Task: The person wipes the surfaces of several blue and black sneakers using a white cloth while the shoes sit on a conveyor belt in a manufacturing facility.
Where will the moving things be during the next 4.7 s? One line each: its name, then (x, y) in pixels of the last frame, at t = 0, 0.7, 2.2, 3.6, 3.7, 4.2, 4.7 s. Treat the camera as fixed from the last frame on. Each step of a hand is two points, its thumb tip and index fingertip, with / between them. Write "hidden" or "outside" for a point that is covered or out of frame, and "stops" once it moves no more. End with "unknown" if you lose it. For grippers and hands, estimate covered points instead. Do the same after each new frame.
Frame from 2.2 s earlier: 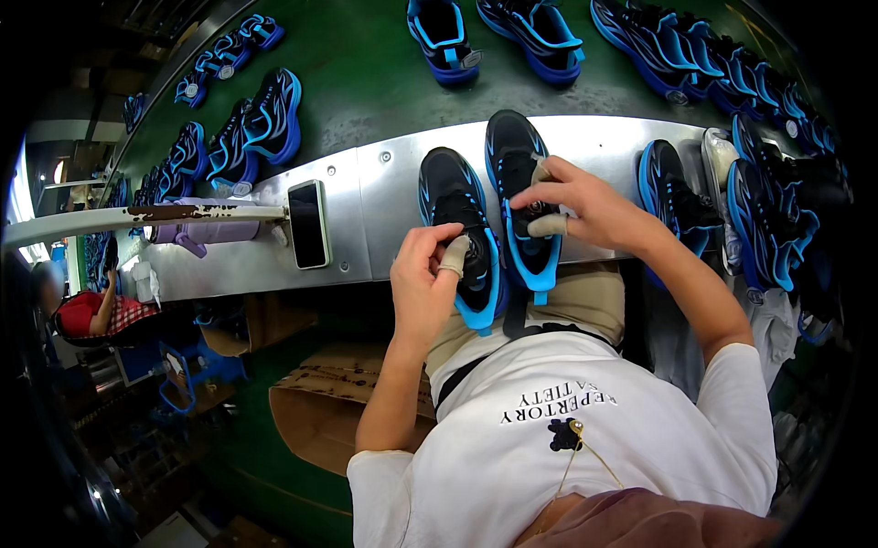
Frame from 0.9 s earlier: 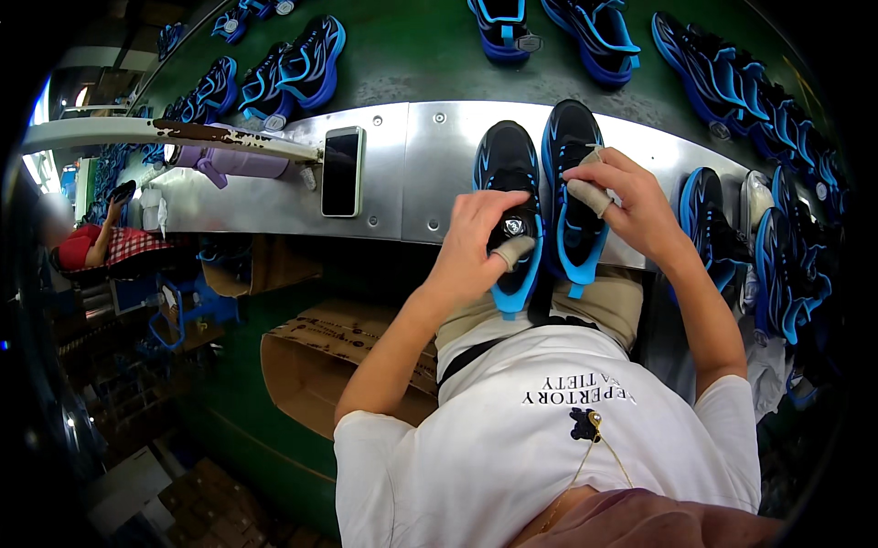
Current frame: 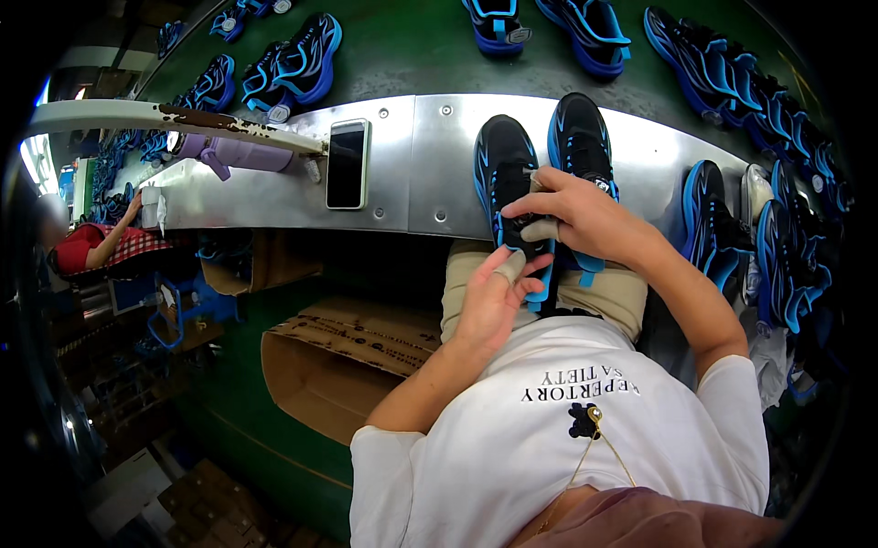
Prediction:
black and blue sneaker: (512, 203) (512, 202) (460, 165) (308, 62) stops
black and blue sneaker: (583, 178) (583, 178) (530, 155) (362, 16) stops
black and blue sneaker: (494, 21) (494, 21) (494, 21) (528, 185) (526, 184) (541, 200) (543, 207)
black and blue sneaker: (587, 33) (587, 33) (587, 33) (601, 184) stops
left hand: (519, 257)/(532, 242) (513, 253)/(525, 235) (509, 194)/(492, 188) (539, 190)/(522, 127) (527, 183)/(540, 138) (530, 229)/(554, 212) (575, 224)/(562, 190)
right hand: (529, 236)/(517, 208) (518, 227)/(516, 204) (621, 152)/(618, 129) (641, 202)/(627, 145) (630, 192)/(597, 157) (638, 218)/(621, 187) (618, 210)/(601, 178)

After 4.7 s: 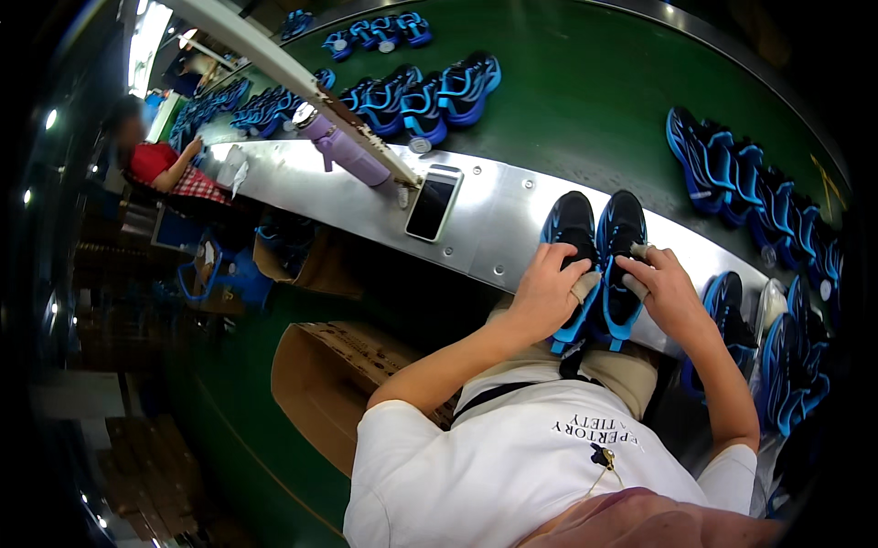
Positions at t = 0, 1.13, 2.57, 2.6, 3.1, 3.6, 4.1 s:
black and blue sneaker: (571, 267) (577, 276) (591, 266) stops
black and blue sneaker: (621, 267) (631, 278) (645, 276) stops
left hand: (593, 286)/(589, 258) (581, 299)/(595, 288) (622, 318)/(625, 309) (623, 323)/(625, 314) (635, 299)/(636, 308) stops
right hand: (631, 284)/(621, 255) (631, 284)/(643, 278) (634, 283)/(641, 268) (636, 284)/(642, 268) (640, 252)/(633, 241) (639, 289)/(633, 273) (637, 288)/(637, 267)

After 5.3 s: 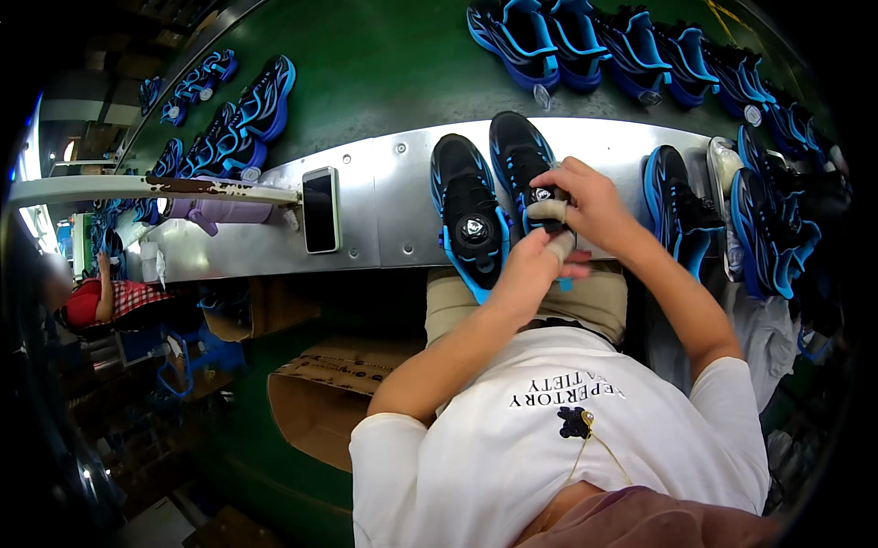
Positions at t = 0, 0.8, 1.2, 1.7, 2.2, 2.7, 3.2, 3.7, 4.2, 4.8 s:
black and blue sneaker: (469, 215) (473, 219) (470, 218) (471, 219) (472, 219) (469, 221) (477, 209) (294, 101) stops
black and blue sneaker: (532, 192) (533, 198) (528, 196) (530, 196) (533, 195) (535, 199) (535, 200) (346, 60) (346, 69) (346, 69)
black and blue sneaker: (514, 42) (514, 42) (514, 42) (514, 42) (514, 42) (514, 42) (514, 42) (514, 42) (469, 122) (490, 206)
black and blue sneaker: (576, 42) (576, 42) (576, 42) (576, 42) (576, 42) (576, 42) (576, 42) (576, 42) (553, 122) (560, 196)
left hand: (561, 234)/(572, 230) (491, 234)/(482, 191) (492, 241)/(489, 197) (494, 238)/(477, 202) (504, 248)/(474, 220) (495, 250)/(500, 225) (547, 282)/(552, 248) (422, 57)/(415, 42) (500, 185)/(497, 168) (490, 201)/(496, 169)
right hand: (539, 209)/(538, 186) (506, 155)/(504, 148) (508, 158)/(507, 153) (492, 158)/(487, 147) (478, 172)/(468, 155) (481, 164)/(470, 148) (552, 167)/(548, 156) (552, 84)/(552, 55) (585, 172)/(587, 163) (567, 183)/(550, 159)

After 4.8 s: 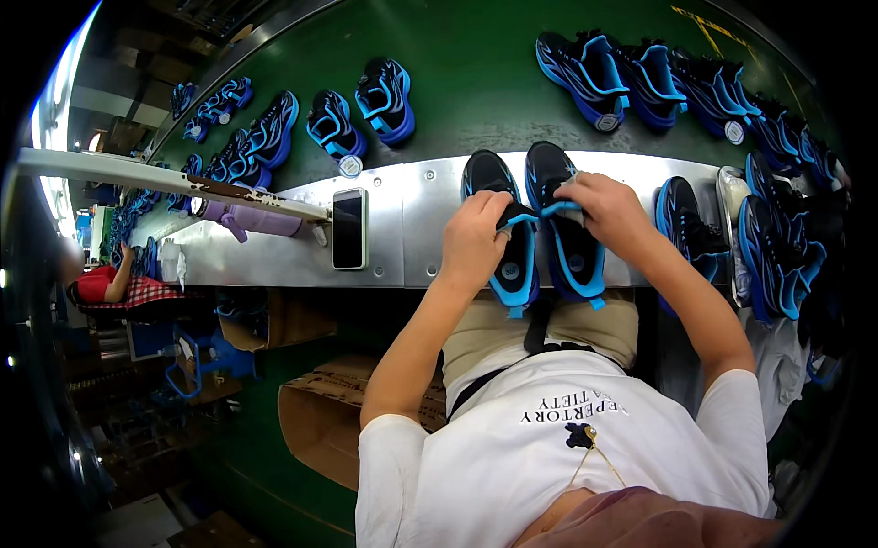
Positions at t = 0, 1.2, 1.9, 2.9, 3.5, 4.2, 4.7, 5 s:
black and blue sneaker: (501, 230) (510, 228) (510, 229) (512, 236) (517, 229) stops
black and blue sneaker: (565, 223) (578, 225) (575, 228) (572, 238) (585, 230) (584, 224) (591, 226) (591, 229)
left hand: (503, 230)/(510, 200) (509, 252)/(530, 231) (523, 245)/(526, 223) (533, 243)/(530, 214) (534, 237)/(531, 212) (593, 259)/(604, 259) (595, 270)/(607, 270) (596, 271)/(606, 268)
right hand: (576, 213)/(560, 190) (611, 236)/(584, 218) (587, 246)/(566, 220) (587, 263)/(576, 235) (588, 261)/(586, 239) (588, 252)/(575, 227) (599, 254)/(593, 231) (602, 263)/(591, 241)

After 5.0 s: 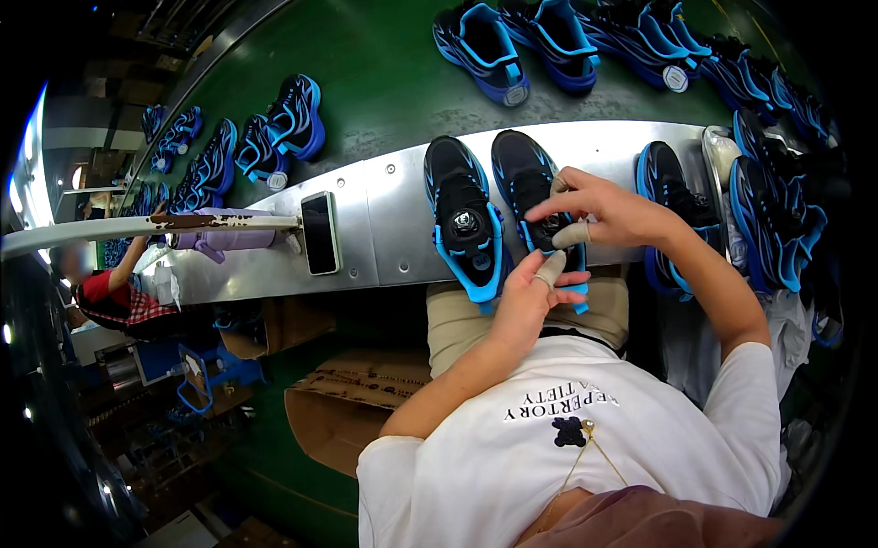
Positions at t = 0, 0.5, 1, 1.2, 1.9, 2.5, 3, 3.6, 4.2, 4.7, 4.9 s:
left hand: (557, 255)/(571, 249) (556, 254)/(568, 245) (559, 255)/(573, 250) (561, 254)/(574, 250) (498, 230)/(491, 206) (488, 232)/(472, 197) (492, 241)/(481, 205) (481, 228)/(472, 192) (475, 263)/(490, 250) stops
right hand: (561, 247)/(547, 223) (560, 241)/(547, 214) (565, 238)/(551, 211) (557, 239)/(549, 214) (577, 173)/(573, 155) (513, 182)/(508, 172) (516, 179)/(510, 172) (516, 189)/(507, 183) (479, 241)/(467, 219) (481, 232)/(466, 217) (468, 242)/(463, 219)

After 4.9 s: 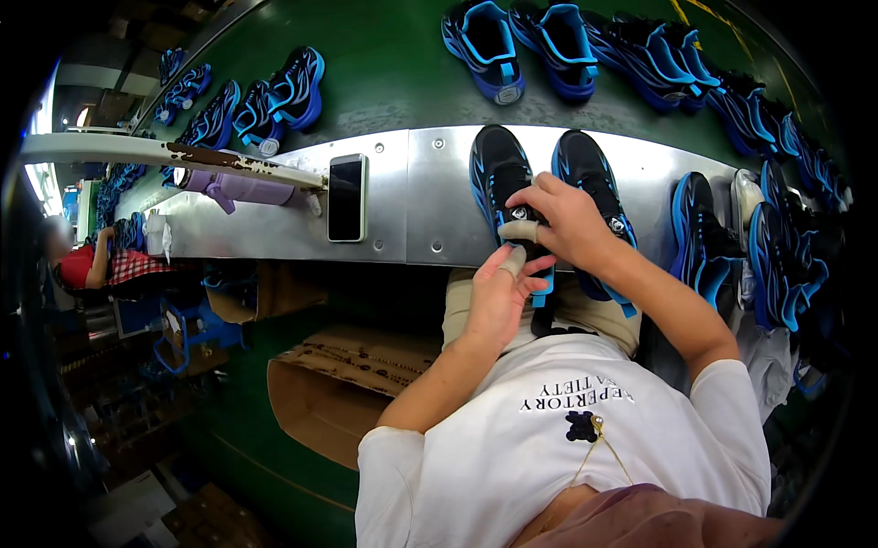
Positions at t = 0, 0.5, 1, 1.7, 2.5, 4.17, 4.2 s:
black and blue sneaker: (509, 210) (516, 214) (518, 213) (515, 210) (309, 81) (298, 87) (298, 87)
black and blue sneaker: (594, 216) (594, 216) (594, 216) (597, 220) (374, 56) (356, 63) (356, 63)
black and blue sneaker: (483, 49) (483, 49) (483, 49) (483, 49) (483, 49) (532, 233) (533, 233)
black and blue sneaker: (554, 51) (554, 51) (554, 51) (554, 51) (554, 51) (603, 221) (604, 222)
left hand: (519, 250)/(532, 240) (525, 210)/(503, 202) (494, 225)/(501, 258) (570, 314)/(574, 267) (368, 73)/(360, 56) (539, 244)/(554, 229) (537, 243)/(555, 227)
right hand: (516, 230)/(514, 206) (526, 239)/(514, 188) (526, 229)/(519, 193) (563, 188)/(555, 170) (592, 95)/(587, 82) (603, 224)/(592, 209) (607, 221)/(595, 207)

